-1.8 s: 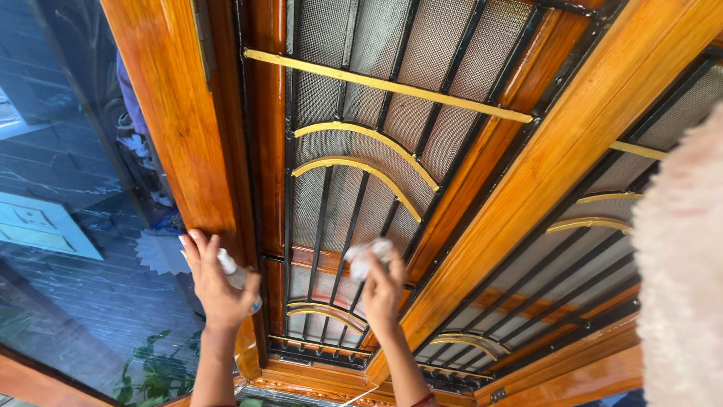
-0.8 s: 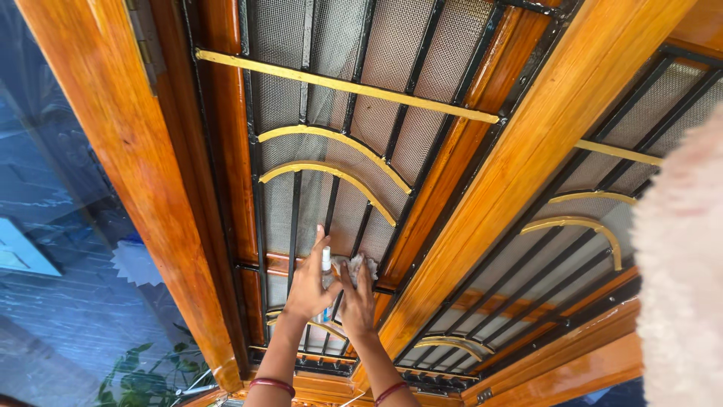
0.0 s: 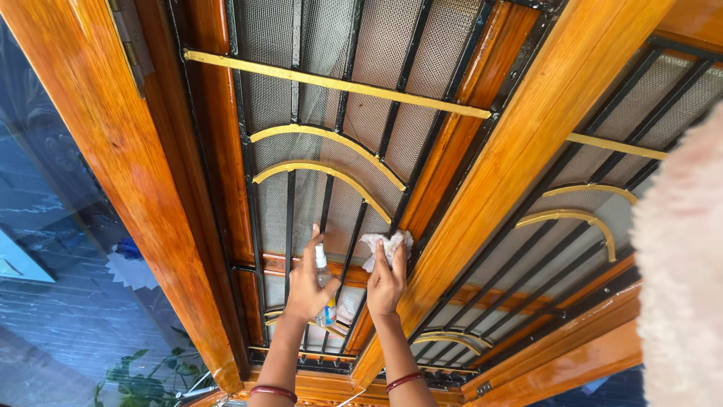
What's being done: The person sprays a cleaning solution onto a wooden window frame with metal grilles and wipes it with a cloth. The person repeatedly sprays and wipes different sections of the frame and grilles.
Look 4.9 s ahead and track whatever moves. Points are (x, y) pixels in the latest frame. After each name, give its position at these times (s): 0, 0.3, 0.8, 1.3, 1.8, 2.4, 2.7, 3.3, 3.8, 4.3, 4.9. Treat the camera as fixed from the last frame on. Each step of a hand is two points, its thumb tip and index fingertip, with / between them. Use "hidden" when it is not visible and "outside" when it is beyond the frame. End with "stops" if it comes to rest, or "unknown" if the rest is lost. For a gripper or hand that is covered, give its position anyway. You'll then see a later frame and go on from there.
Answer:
small clear spray bottle: (325, 287) (323, 287) (320, 286) (317, 287) (317, 285) (319, 287) (317, 289) (309, 312) (315, 312) (305, 313) (278, 322)
crumpled white cleaning cloth: (385, 248) (372, 274) (398, 239) (398, 249) (377, 285) (422, 252) (407, 274) (385, 268) (369, 280) (354, 284) (342, 266)
left hand: (333, 276)/(320, 233) (331, 278)/(316, 235) (330, 278)/(316, 234) (326, 280)/(314, 236) (327, 280)/(313, 235) (329, 281)/(315, 238) (326, 282)/(313, 239) (318, 304)/(298, 262) (322, 304)/(303, 261) (313, 306)/(292, 264) (284, 310)/(259, 275)
right hand: (380, 257)/(378, 241) (367, 288)/(365, 269) (400, 252)/(408, 225) (384, 262)/(394, 240) (382, 291)/(383, 270) (402, 265)/(409, 246) (388, 292)/(392, 276) (400, 283)/(400, 253) (366, 297)/(367, 269) (359, 305)/(359, 276) (340, 283)/(334, 260)

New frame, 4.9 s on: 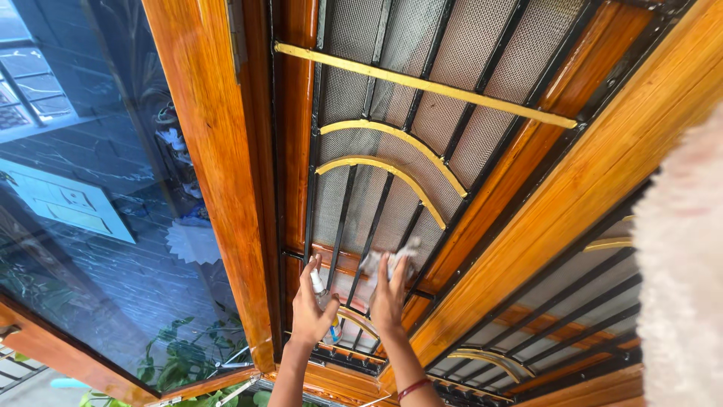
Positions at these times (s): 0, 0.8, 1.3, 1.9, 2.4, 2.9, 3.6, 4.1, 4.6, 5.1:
small clear spray bottle: (325, 305) (317, 301) (313, 300) (298, 311) (308, 300) (306, 301) (310, 313) (317, 310) (315, 310) (319, 319)
crumpled white cleaning cloth: (389, 261) (378, 206) (366, 264) (354, 201) (372, 185) (370, 207) (355, 270) (410, 204) (392, 224) (377, 262)
left hand: (331, 295)/(313, 257) (322, 292)/(301, 251) (320, 292)/(299, 253) (307, 300)/(281, 261) (314, 291)/(292, 253) (314, 293)/(294, 255) (317, 302)/(297, 262) (324, 300)/(307, 260) (321, 301)/(301, 261) (328, 310)/(309, 269)
right hand: (385, 277)/(382, 254) (368, 213)/(374, 193) (350, 275)/(355, 253) (354, 212)/(354, 188) (366, 189)/(367, 175) (359, 234)/(362, 208) (361, 279)/(346, 266) (386, 215)/(394, 197) (385, 237)/(381, 229) (375, 286)/(365, 274)

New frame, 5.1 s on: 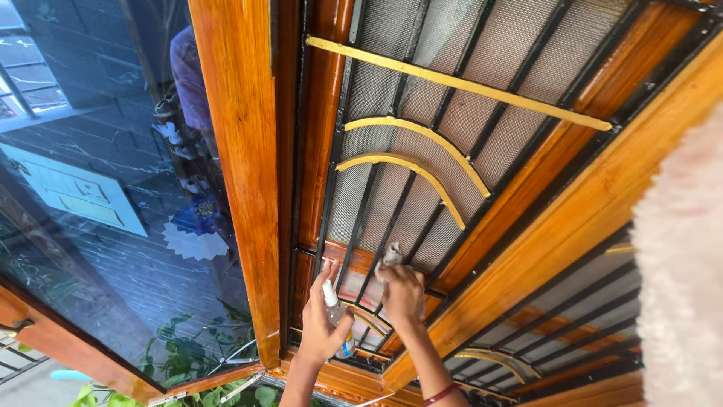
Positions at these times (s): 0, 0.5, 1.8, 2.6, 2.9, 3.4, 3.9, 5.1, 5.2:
small clear spray bottle: (338, 319) (352, 317) (310, 326) (293, 325) (292, 313) (294, 301) (296, 301) (304, 310) (305, 312)
crumpled white cleaning cloth: (391, 261) (441, 232) (350, 186) (325, 275) (315, 182) (293, 209) (300, 248) (297, 252) (317, 263)
left hand: (346, 310)/(328, 267) (359, 307)/(343, 265) (319, 315)/(294, 273) (300, 314)/(274, 273) (297, 299)/(270, 262) (301, 289)/(271, 255) (304, 289)/(274, 255) (307, 299)/(280, 265) (308, 301)/(281, 267)
right hand: (388, 286)/(379, 274) (432, 235)/(438, 219) (340, 195)/(337, 180) (327, 284)/(320, 276) (324, 195)/(326, 166) (283, 229)/(281, 208) (297, 266)/(291, 254) (309, 272)/(294, 261) (318, 262)/(309, 249)

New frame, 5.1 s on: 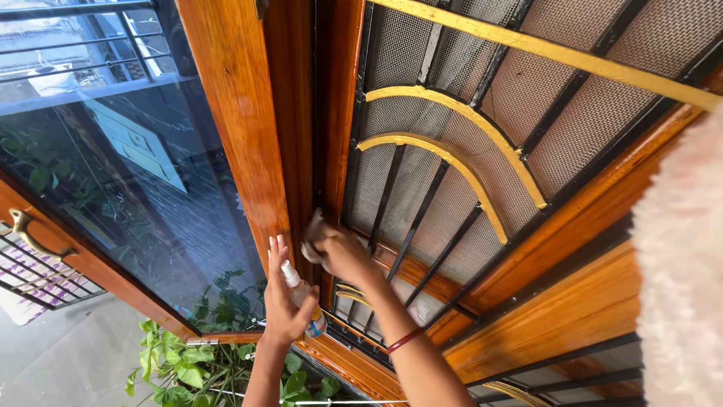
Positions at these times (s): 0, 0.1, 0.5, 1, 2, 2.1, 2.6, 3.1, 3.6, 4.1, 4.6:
small clear spray bottle: (304, 298) (304, 301) (302, 306) (298, 302) (291, 300) (293, 297) (299, 295) (296, 295) (299, 272) (313, 245) (318, 214)
crumpled white cleaning cloth: (317, 235) (334, 252) (325, 117) (319, 168) (328, 163) (324, 184) (321, 236) (322, 207) (327, 230) (350, 147) (370, 198)
left hand: (312, 288)/(286, 247) (313, 290)/(286, 249) (309, 293)/(282, 252) (306, 291)/(280, 251) (301, 288)/(276, 254) (302, 287)/(276, 255) (307, 283)/(277, 256) (302, 281)/(267, 255) (305, 257)/(269, 231) (323, 233)/(290, 206) (332, 204)/(283, 178)
right hand: (327, 259)/(313, 245) (335, 250)/(328, 235) (330, 125)/(333, 111) (305, 212)/(306, 165) (311, 202)/(310, 172) (310, 222)/(310, 190) (317, 263)/(314, 239) (310, 231)/(319, 203) (336, 230)/(332, 214) (339, 170)/(344, 148) (380, 213)/(373, 192)

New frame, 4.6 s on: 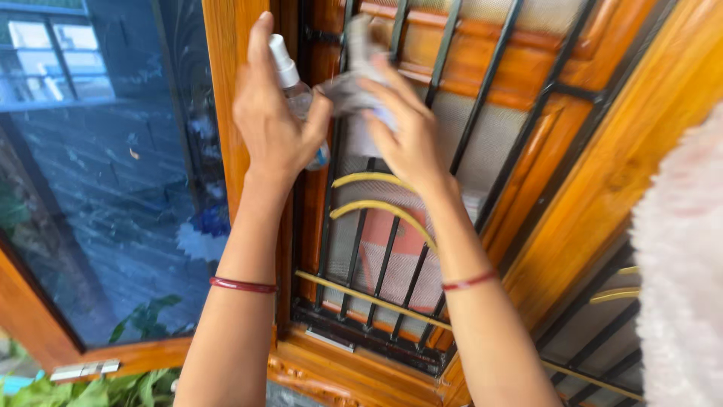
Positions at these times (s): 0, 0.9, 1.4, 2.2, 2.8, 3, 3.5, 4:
small clear spray bottle: (299, 104) (367, 104) (385, 121) (470, 129) (598, 73) (613, 70) outside (606, 76)
crumpled white cleaning cloth: (361, 96) (508, 71) (632, 169) (623, 185) (615, 190) stops
left hand: (317, 95)/(260, 23) (380, 80)/(345, 17) (399, 100)/(374, 42) (493, 108)/(478, 41) (638, 35)/outside (649, 33)/outside outside (658, 33)/outside
right hand: (374, 118)/(365, 86) (502, 86)/(525, 56) (603, 190)/(641, 160) (611, 208)/(640, 177) (602, 213)/(632, 183) (599, 215)/(627, 185) (600, 215)/(629, 184) (606, 220)/(635, 189)

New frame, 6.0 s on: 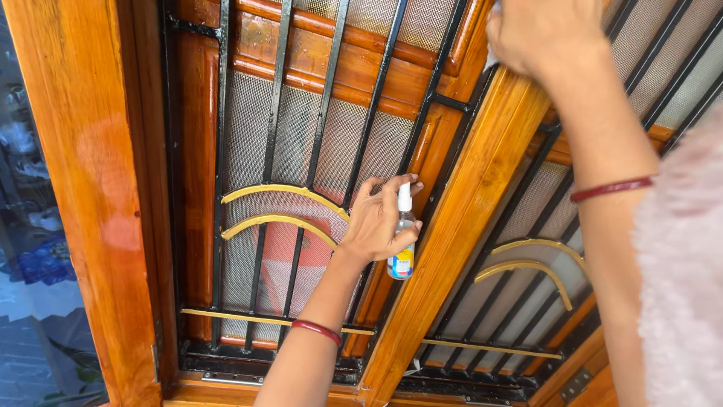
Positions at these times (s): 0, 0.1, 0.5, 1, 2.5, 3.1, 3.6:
small clear spray bottle: (402, 234) (401, 234) (399, 239) (401, 243) (349, 250) stops
crumpled white cleaning cloth: (494, 40) (484, 54) (471, 55) (501, 60) (433, 37) (424, 74) (365, 23)
left hand: (416, 224)/(405, 176) (415, 225)/(404, 176) (414, 226)/(403, 179) (413, 231)/(402, 185) (360, 235)/(344, 190) (356, 238)/(336, 196) (361, 234)/(339, 194)
right hand: (501, 18)/(512, 10) (493, 32)/(502, 14) (452, 110)/(461, 87) (509, 50)/(522, 49) (461, 42)/(459, 33) (410, 95)/(426, 64) (387, 1)/(390, 27)

